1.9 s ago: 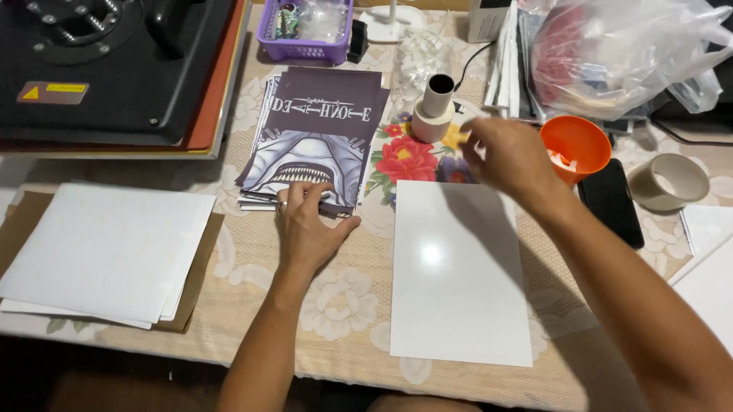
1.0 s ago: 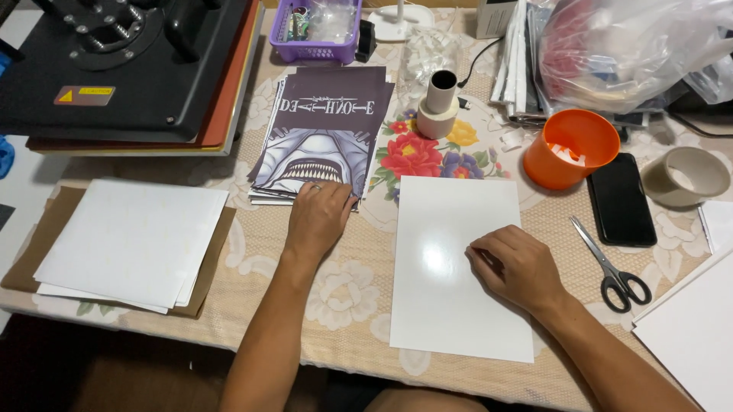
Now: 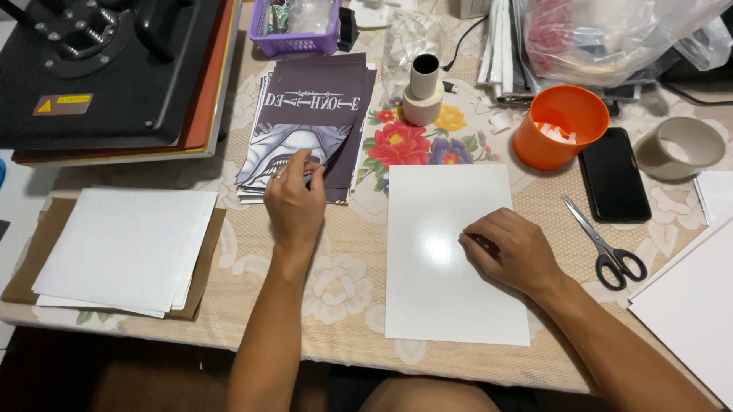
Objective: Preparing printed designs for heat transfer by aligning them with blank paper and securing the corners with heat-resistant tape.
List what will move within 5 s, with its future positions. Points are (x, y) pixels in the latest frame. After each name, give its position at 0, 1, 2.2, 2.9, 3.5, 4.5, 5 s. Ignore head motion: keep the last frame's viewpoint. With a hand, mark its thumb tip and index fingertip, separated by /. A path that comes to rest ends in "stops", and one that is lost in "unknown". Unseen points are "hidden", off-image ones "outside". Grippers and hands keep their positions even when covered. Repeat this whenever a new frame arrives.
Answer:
Death Note printed transfer sheet: (305, 121) (441, 217) (456, 254) (466, 241) (487, 269) (464, 245) (471, 255)
left hand: (320, 170)/(312, 152) (513, 25)/(506, 26) (415, 210)/(401, 169) (434, 165)/(417, 135) (420, 233)/(435, 198) (390, 154)/(389, 138) (389, 153)/(389, 142)
right hand: (465, 239)/(465, 234) (525, 253)/(574, 160) (501, 275)/(505, 247) (517, 239)/(568, 181) (577, 255)/(608, 203) (543, 157)/(554, 128) (547, 161)/(551, 140)

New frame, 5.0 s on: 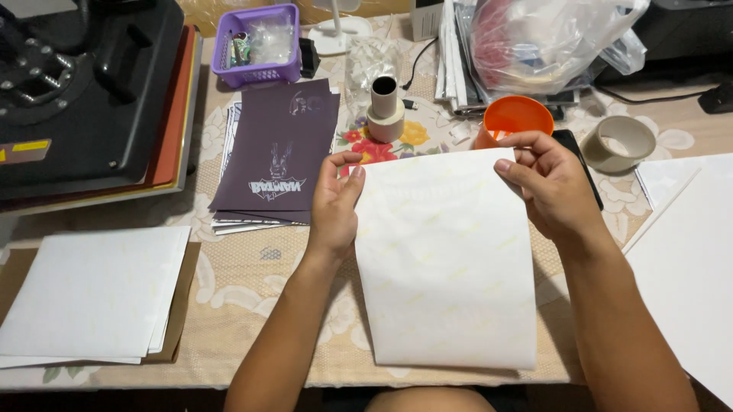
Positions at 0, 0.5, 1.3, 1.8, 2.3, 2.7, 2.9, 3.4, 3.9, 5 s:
Death Note printed transfer sheet: (444, 261) (429, 260) (431, 261) (433, 260) (435, 262) (436, 263) (436, 264) (434, 263) (434, 271) (434, 271)
left hand: (357, 171)/(356, 160) (362, 181)/(367, 175) (359, 182)/(360, 174) (360, 183)/(363, 175) (364, 185)/(370, 180) (365, 187)/(370, 183) (362, 185)/(368, 180) (351, 201)/(361, 174) (352, 160)/(357, 143) (439, 157)/(433, 159)
right hand: (503, 165)/(504, 146) (469, 180)/(477, 160) (471, 182)/(474, 167) (471, 183)/(477, 167) (466, 187)/(479, 166) (462, 196)/(463, 175) (463, 196)/(459, 187) (463, 195)/(460, 189) (465, 195)/(462, 190) (505, 133)/(511, 123)

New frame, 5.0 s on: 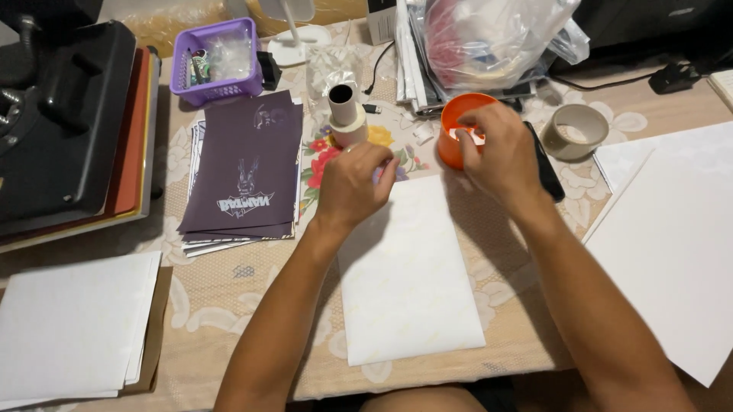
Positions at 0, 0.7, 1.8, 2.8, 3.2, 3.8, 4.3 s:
small white tape strip: hidden hidden (394, 231) (381, 236) (384, 234) (402, 237) (437, 181)
left hand: (396, 161)/(390, 163) (337, 212)/(335, 215) (390, 244)/(388, 241) (383, 238)/(382, 240) (380, 240)/(381, 242) (400, 125)/(400, 126) (370, 209)/(365, 188)
right hand: (458, 131)/(462, 121) (467, 139)/(465, 129) (394, 217)/(387, 223) (390, 234)/(380, 235) (393, 230)/(387, 228) (407, 221)/(417, 229) (444, 174)/(437, 191)

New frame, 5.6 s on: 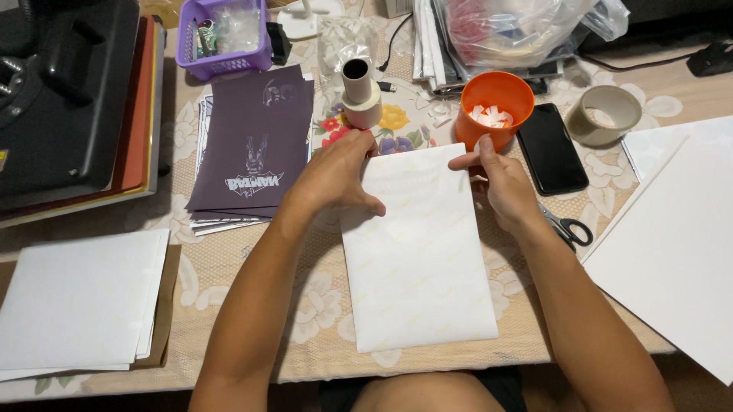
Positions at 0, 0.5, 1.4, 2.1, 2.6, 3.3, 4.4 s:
small white tape strip: (481, 147) (501, 144) (513, 151) (514, 152) (519, 150) (516, 151) (374, 142)
left hand: (380, 218)/(374, 161) (346, 172)/(334, 150) (340, 157)/(338, 144) (337, 155)/(340, 146) (361, 157)/(371, 148) (361, 154)/(368, 154) (355, 157)/(364, 167)
right hand: (485, 138)/(452, 162) (511, 135)/(466, 156) (536, 137)/(483, 168) (536, 136)/(478, 152) (542, 139)/(483, 152) (536, 137)/(480, 147) (381, 136)/(379, 140)

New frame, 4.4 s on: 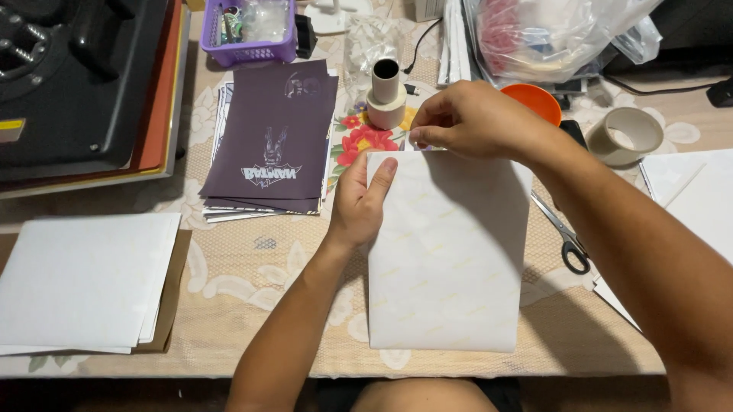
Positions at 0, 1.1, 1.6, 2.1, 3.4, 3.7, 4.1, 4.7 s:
Death Note printed transfer sheet: (447, 252) (442, 250) (444, 252) (445, 253) (442, 246) (430, 249) (437, 252) (437, 252)
left hand: (390, 156)/(396, 167) (390, 152)/(396, 160) (394, 153)/(399, 157) (395, 154)/(401, 158) (376, 146)/(378, 171) (373, 163)/(368, 162) (363, 166)/(369, 164) (365, 167)/(360, 158)
right hand: (418, 138)/(414, 141) (416, 138)/(403, 130) (412, 148)/(400, 127) (412, 173)/(401, 139) (418, 137)/(410, 120) (527, 84)/(526, 81) (523, 135)/(505, 119) (514, 129)/(512, 120)

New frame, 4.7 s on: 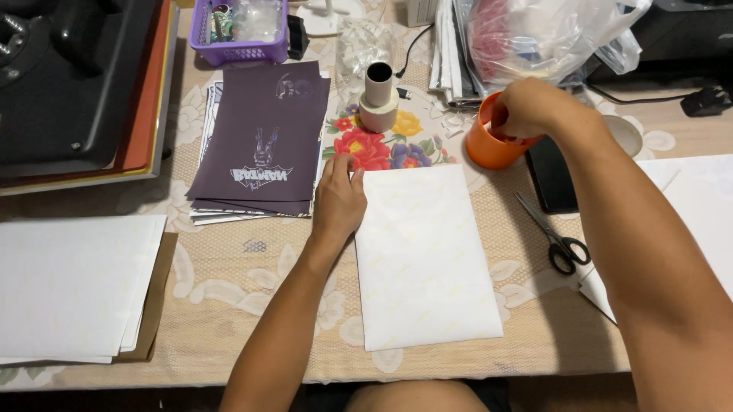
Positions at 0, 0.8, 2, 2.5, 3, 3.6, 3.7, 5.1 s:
small white tape strip: hidden (507, 124) (480, 136) (455, 162) (472, 184) (473, 167) (501, 146) (496, 157)
left hand: (359, 170)/(353, 161) (362, 175)/(354, 169) (453, 148)/(457, 122) (442, 170)/(444, 154) (467, 188)/(438, 155) (455, 174)/(436, 155) (434, 149)/(416, 136) (426, 217)/(414, 169)
right hand: (505, 135)/(502, 126) (519, 121)/(514, 122) (491, 134)/(499, 132) (477, 161)/(469, 160) (466, 196)/(483, 179) (497, 163)/(501, 153) (530, 139)/(526, 138) (505, 157)/(483, 174)

